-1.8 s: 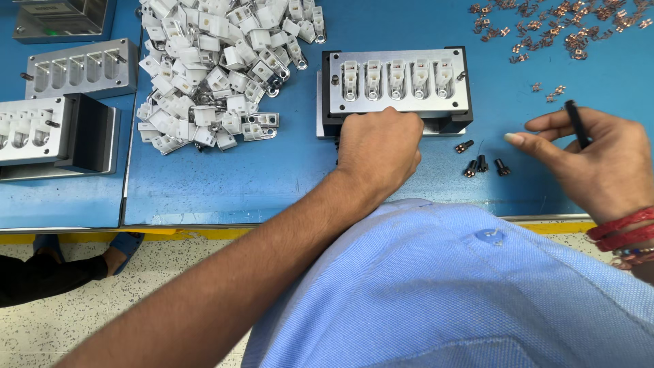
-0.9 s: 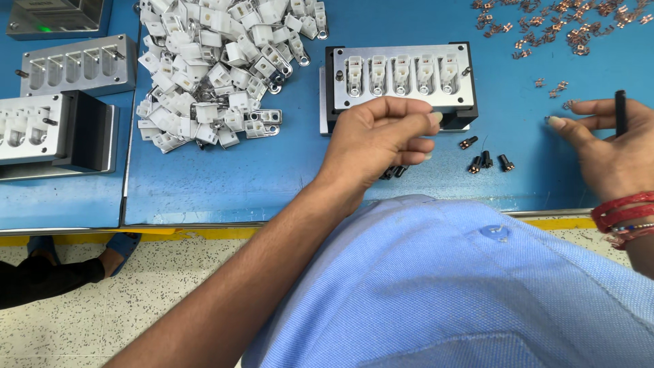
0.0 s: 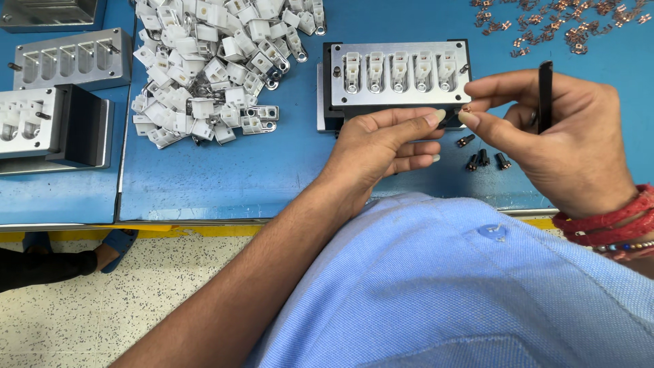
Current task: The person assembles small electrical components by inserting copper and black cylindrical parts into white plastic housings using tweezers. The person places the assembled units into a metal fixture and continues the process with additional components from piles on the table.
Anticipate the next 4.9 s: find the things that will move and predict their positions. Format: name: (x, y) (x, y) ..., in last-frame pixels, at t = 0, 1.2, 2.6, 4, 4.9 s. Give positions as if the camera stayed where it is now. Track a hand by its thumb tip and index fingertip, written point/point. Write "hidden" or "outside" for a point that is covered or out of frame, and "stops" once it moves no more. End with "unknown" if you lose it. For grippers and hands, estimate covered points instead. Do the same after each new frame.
black tweezers: (545, 97) (517, 120) (541, 127) (620, 94) (492, 140)
small black cylindrical part: (452, 119) (453, 123) (494, 136) stops
small black cylindrical part: hidden hidden hidden (425, 120) (443, 173)
small copper clip: (466, 108) (456, 122) hidden hidden hidden
left hand: (430, 119)/(436, 122) (439, 117)/(443, 113) (405, 154)/(398, 138) (425, 108)/(424, 121) (458, 160)/(416, 188)
right hand: (472, 117)/(473, 91) (475, 118)/(460, 124) (496, 146)/(498, 122) (550, 107)/(565, 110) (447, 184)/(435, 161)

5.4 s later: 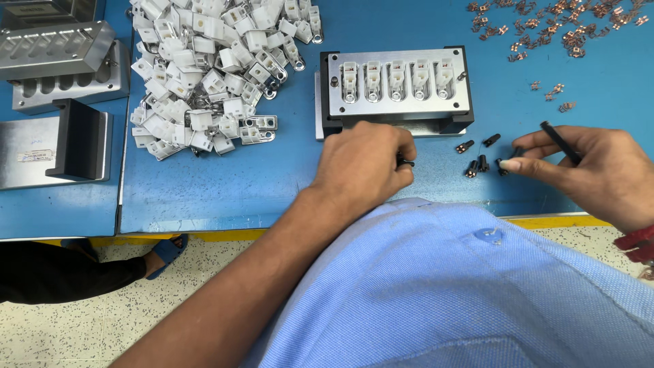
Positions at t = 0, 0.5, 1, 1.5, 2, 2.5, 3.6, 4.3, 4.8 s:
black tweezers: (561, 143) (614, 110) (607, 98) (534, 92) (514, 154) (620, 115) (616, 84) (553, 137) (590, 103)
small black cylindrical part: hidden hidden hidden (452, 108) (467, 174) (512, 161) stops
small black cylindrical part: hidden hidden hidden hidden hidden hidden (486, 104) (504, 151) (489, 160)
left hand: (402, 171)/(406, 163) (404, 170)/(396, 159) (441, 125)/(441, 137) (432, 104)/(441, 114) (444, 172)/(425, 152) (406, 159)/(399, 158) (457, 103)/(472, 99) (405, 156)/(388, 158) (406, 143)/(410, 143)
right hand: (510, 170)/(525, 154) (558, 121)/(571, 118) (547, 107)/(561, 105) (463, 110)/(469, 93) (465, 192)/(467, 170) (557, 125)/(571, 121) (501, 98)/(532, 70) (493, 165)/(515, 147) (527, 117)/(552, 107)

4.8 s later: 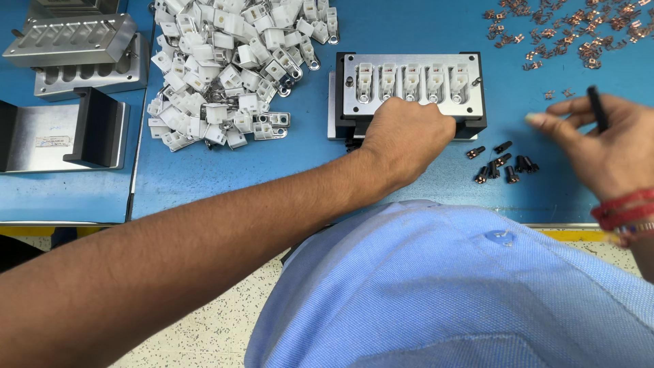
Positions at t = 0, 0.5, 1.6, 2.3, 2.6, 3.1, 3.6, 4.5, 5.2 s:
black tweezers: (598, 109) (584, 94) (537, 109) (557, 129) (613, 100) (569, 113) (601, 99) (556, 121) (577, 125)
small black cylindrical part: hidden (442, 133) (490, 130) (482, 155) stops
left hand: (415, 143)/(419, 144) (438, 118)/(442, 123) (447, 126)/(439, 91) (404, 172)/(409, 163) (412, 177)/(401, 171) (402, 186)/(403, 169) (463, 128)/(461, 131) (481, 143)/(471, 135) (407, 176)/(405, 172)
right hand: (535, 122)/(560, 113) (514, 108)/(527, 102) (474, 151)/(492, 133) (501, 151)/(528, 144) (552, 109)/(581, 120) (508, 127)/(519, 120) (513, 116)/(522, 104) (483, 165)/(481, 131) (515, 147)/(538, 141)

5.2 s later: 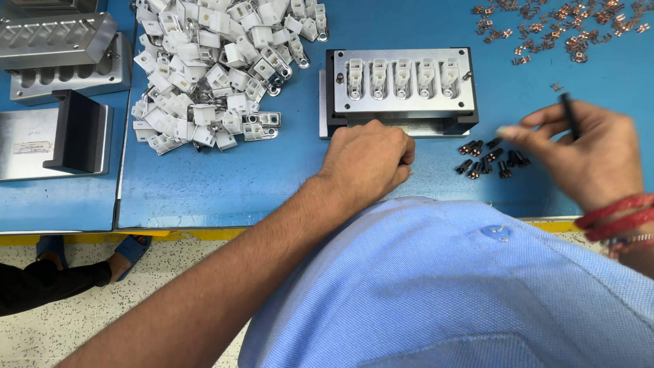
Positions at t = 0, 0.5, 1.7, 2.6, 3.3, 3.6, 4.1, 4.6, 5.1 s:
black tweezers: (570, 117) (584, 67) (627, 116) (587, 130) (583, 117) (580, 113) (584, 115) (572, 134) (547, 147)
metal five-slot fixture plate: (403, 80) (403, 80) (403, 80) (7, 109) outside stops
metal five-slot fixture plate: (51, 41) (51, 41) (51, 41) (51, 41) (51, 41) (57, 25) outside (371, 77) (391, 72)
left hand: (403, 170)/(401, 166) (467, 97)/(461, 113) (405, 121)/(402, 120) outside outside outside (257, 43)/outside (394, 127)/(423, 39) (299, 168)/(297, 172)
right hand: (510, 139)/(532, 134) (521, 83)/(533, 79) (559, 121)/(590, 113) (563, 117)/(577, 125) (565, 104)/(582, 115) (567, 102)/(585, 108) (571, 106)/(588, 109) (555, 127)/(563, 127) (531, 175)/(509, 140)

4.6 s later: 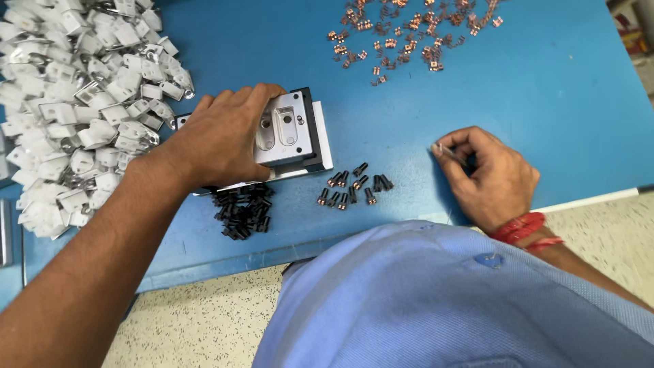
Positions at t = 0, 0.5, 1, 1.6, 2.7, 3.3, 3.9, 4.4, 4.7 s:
black tweezers: (453, 156) (424, 176) (435, 154) (290, 142) (271, 188) (309, 185) (351, 171) (420, 199) (411, 188)
white plastic housing with metal tab: hidden hidden hidden (154, 178) (201, 202) (248, 203) (179, 128) (193, 138) (170, 159)
left hand: (271, 181)/(282, 91) (166, 247)/(174, 246) (165, 231)/(153, 235) (177, 183)/(148, 170) (225, 210)/(226, 192) (269, 211)/(268, 179) (206, 137)/(181, 105) (217, 151)/(195, 125) (194, 150)/(141, 101)
right hand: (436, 152)/(446, 149) (411, 207)/(390, 173) (417, 188)/(406, 167) (272, 190)/(264, 166) (250, 214)/(252, 196) (277, 213)/(273, 198) (334, 171)/(357, 155) (392, 207)/(393, 199) (388, 210)/(388, 182)

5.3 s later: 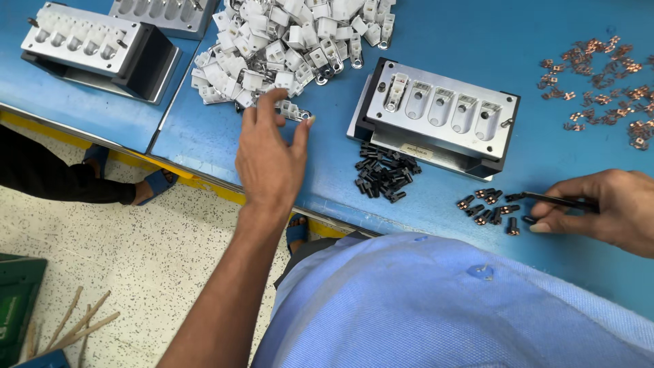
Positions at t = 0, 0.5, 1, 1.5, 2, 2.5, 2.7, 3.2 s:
black tweezers: (560, 201) (588, 207) hidden hidden hidden hidden hidden hidden
white plastic housing with metal tab: (293, 111) (290, 114) (310, 121) (314, 124) (316, 125) (316, 127) stops
left hand: (307, 124)/(280, 96) (305, 117)/(265, 107) (320, 132)/(308, 106) (328, 131)/(316, 111) (326, 133)/(320, 113) (326, 135)/(318, 115) stops
right hand: (545, 234)/(548, 222) (562, 209)/(567, 217) (557, 214)/(563, 224) (556, 218)/(561, 227) (552, 218)/(558, 227) stops

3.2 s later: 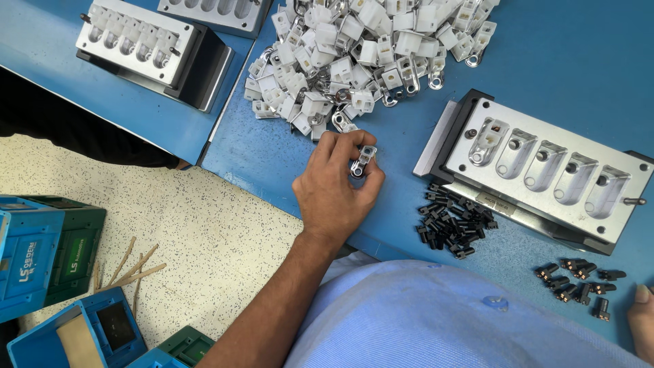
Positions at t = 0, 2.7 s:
right hand: (621, 269)/(628, 278) (600, 250)/(613, 258)

